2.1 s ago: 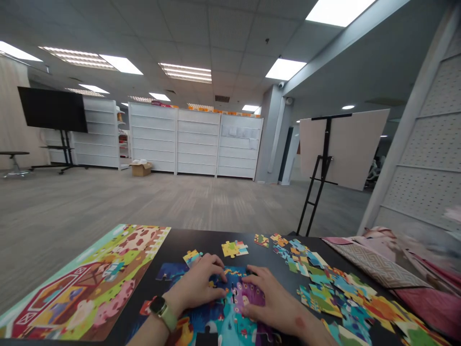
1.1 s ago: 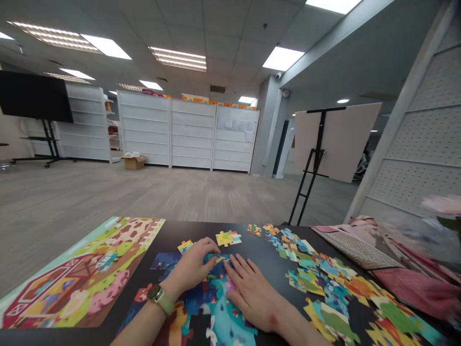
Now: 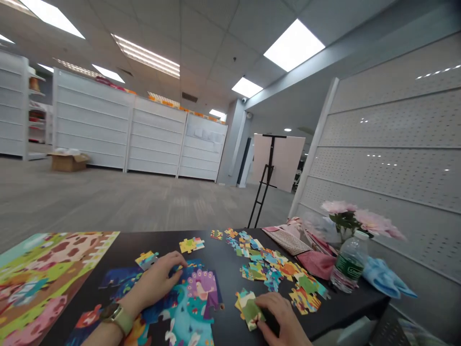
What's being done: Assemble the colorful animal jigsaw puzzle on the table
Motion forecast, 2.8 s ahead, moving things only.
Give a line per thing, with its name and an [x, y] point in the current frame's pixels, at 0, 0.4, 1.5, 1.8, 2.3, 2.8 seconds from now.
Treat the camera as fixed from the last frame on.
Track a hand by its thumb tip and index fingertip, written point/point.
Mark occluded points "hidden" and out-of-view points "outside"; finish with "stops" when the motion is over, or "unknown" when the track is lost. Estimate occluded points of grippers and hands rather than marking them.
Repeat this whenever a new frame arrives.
green and cream puzzle piece: [249, 308] [252, 294] stops
teal patterned puzzle piece: [272, 283] [272, 278] [210, 305] [199, 300] [161, 322] [153, 335]
left hand: [182, 268]/[187, 270] [182, 267]/[187, 269] [179, 272]/[186, 270] [198, 292]/[204, 278] [166, 317]/[171, 307] [161, 335]/[164, 317]
right hand: [261, 318]/[253, 305] [275, 281]/[274, 273] [213, 300]/[219, 299] [209, 295]/[211, 299] [216, 298]/[213, 294] [216, 298]/[212, 299]

